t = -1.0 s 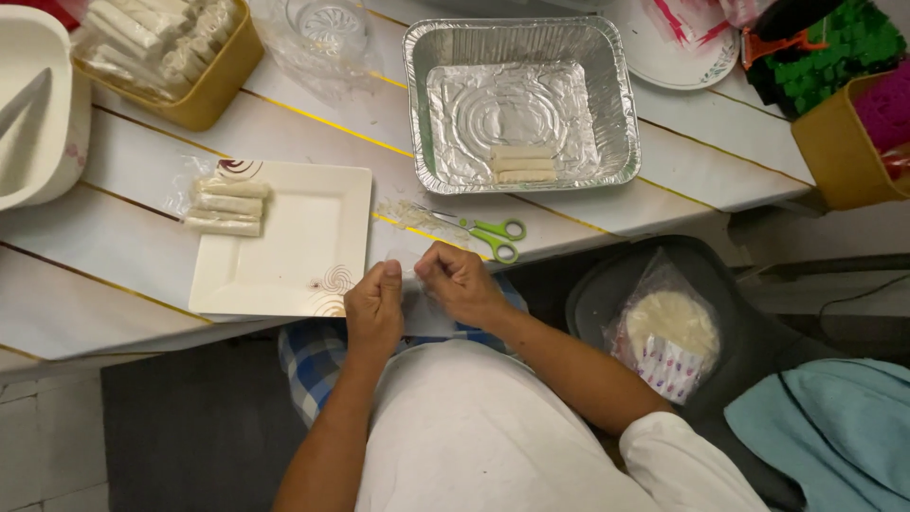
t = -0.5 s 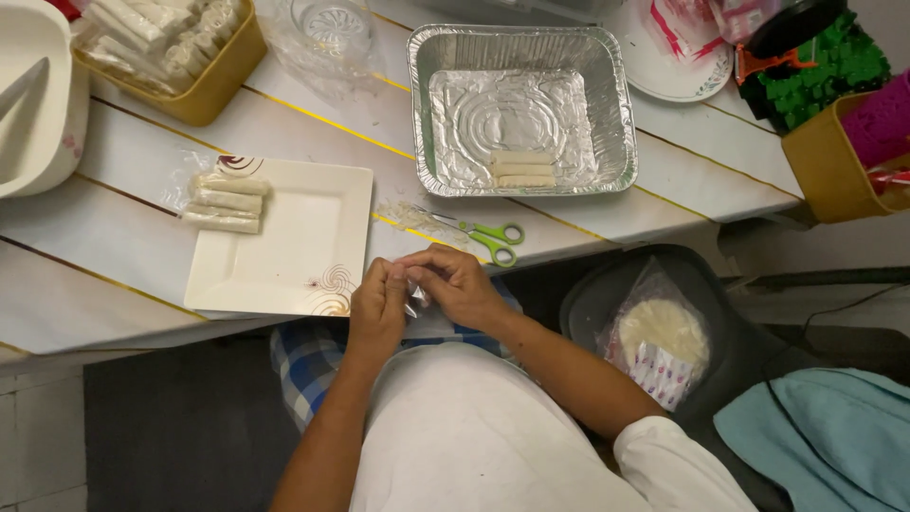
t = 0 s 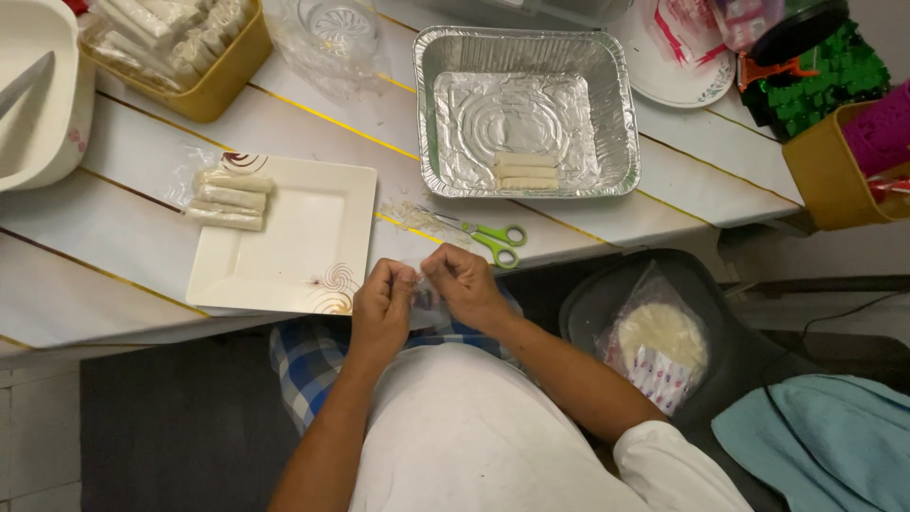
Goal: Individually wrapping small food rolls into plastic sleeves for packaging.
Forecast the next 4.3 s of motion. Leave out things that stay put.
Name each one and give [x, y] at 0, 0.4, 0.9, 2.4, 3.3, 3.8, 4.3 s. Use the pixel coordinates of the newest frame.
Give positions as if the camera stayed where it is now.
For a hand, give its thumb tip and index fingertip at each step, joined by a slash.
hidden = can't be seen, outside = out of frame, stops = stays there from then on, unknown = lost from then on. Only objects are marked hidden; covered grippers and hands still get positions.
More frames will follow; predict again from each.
left hand: [408, 267]/[412, 286] [418, 276]/[408, 302] [405, 262]/[414, 276] [403, 267]/[403, 306] [421, 277]/[421, 299] [418, 272]/[413, 308] [424, 280]/[421, 294]
right hand: [421, 261]/[423, 278] [429, 253]/[425, 269] [427, 271]/[421, 258] [431, 265]/[421, 272] [434, 268]/[428, 279] [427, 269]/[428, 288] [433, 268]/[432, 291]

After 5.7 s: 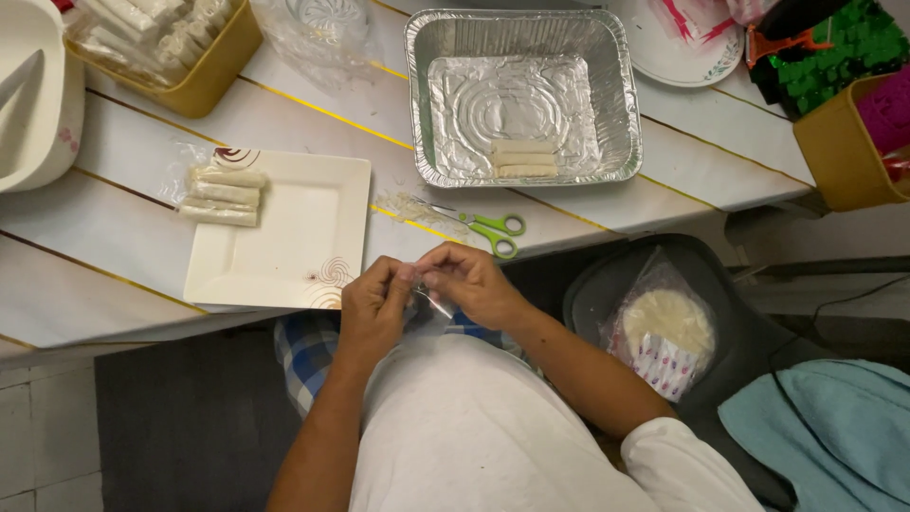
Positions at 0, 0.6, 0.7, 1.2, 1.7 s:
right hand: [424, 276]/[417, 267] [423, 265]/[426, 286] [421, 267]/[422, 283] [422, 269]/[417, 275] [420, 262]/[427, 291]

